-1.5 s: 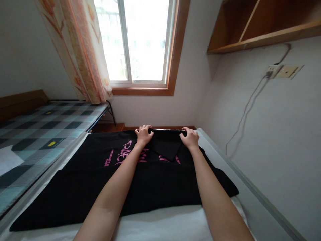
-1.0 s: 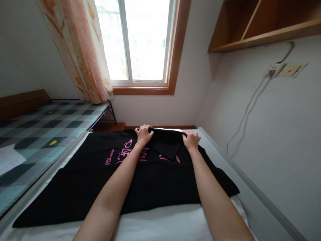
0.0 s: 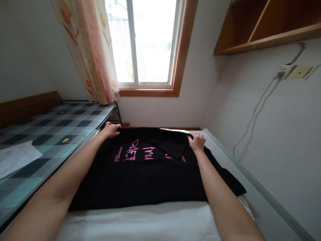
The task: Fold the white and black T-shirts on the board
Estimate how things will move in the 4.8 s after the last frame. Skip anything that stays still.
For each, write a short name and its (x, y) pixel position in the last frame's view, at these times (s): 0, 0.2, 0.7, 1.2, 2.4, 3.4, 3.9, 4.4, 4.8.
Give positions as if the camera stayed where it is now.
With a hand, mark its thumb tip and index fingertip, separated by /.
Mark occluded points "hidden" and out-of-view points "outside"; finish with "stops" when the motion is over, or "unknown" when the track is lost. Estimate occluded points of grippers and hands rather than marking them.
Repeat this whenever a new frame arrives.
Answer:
black T-shirt with pink print: (149, 165) (149, 164) (148, 167) (147, 173) (147, 166) (145, 153) stops
left hand: (118, 133)/(121, 131) (109, 137)/(113, 135) (88, 144)/(88, 145) (78, 162)/(81, 162) unknown
right hand: (188, 136)/(187, 134) (188, 135)/(188, 134) (201, 140)/(199, 139) (212, 153)/(207, 151) (182, 163)/(182, 154) (200, 144)/(202, 146) (200, 137)/(200, 138) (192, 143)/(195, 143) (194, 145)/(199, 142)

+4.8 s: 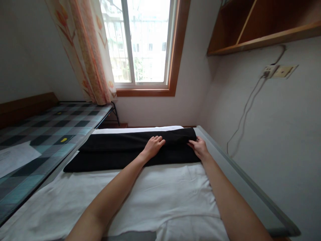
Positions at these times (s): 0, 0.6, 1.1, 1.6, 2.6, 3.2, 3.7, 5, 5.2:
left hand: (161, 143)/(163, 145) (167, 149)/(164, 147) (165, 148)/(163, 147) (165, 148)/(163, 147) (158, 138)/(158, 137) (158, 141)/(153, 134) (158, 141)/(153, 134) (106, 146)/(100, 141) (98, 148)/(92, 144)
right hand: (187, 140)/(192, 137) (192, 138)/(195, 135) (211, 139)/(208, 135) (196, 145)/(195, 143) (190, 137)/(190, 134) (173, 135)/(177, 131) (176, 134)/(178, 131) unknown

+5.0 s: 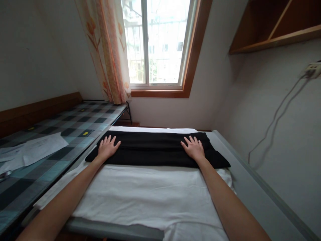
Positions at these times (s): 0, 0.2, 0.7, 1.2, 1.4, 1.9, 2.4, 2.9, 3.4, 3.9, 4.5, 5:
left hand: (120, 142)/(115, 137) (113, 144)/(108, 139) (103, 146)/(107, 141) (104, 145)/(106, 144) (105, 145)/(106, 145) (103, 144)/(98, 145) (103, 144)/(98, 143) (103, 144)/(97, 148) (104, 143)/(99, 144) (105, 139)/(104, 143) (106, 143)/(100, 144) unknown

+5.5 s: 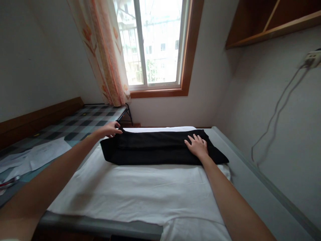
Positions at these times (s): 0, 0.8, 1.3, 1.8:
black T-shirt with pink print: (161, 148) (169, 148) stops

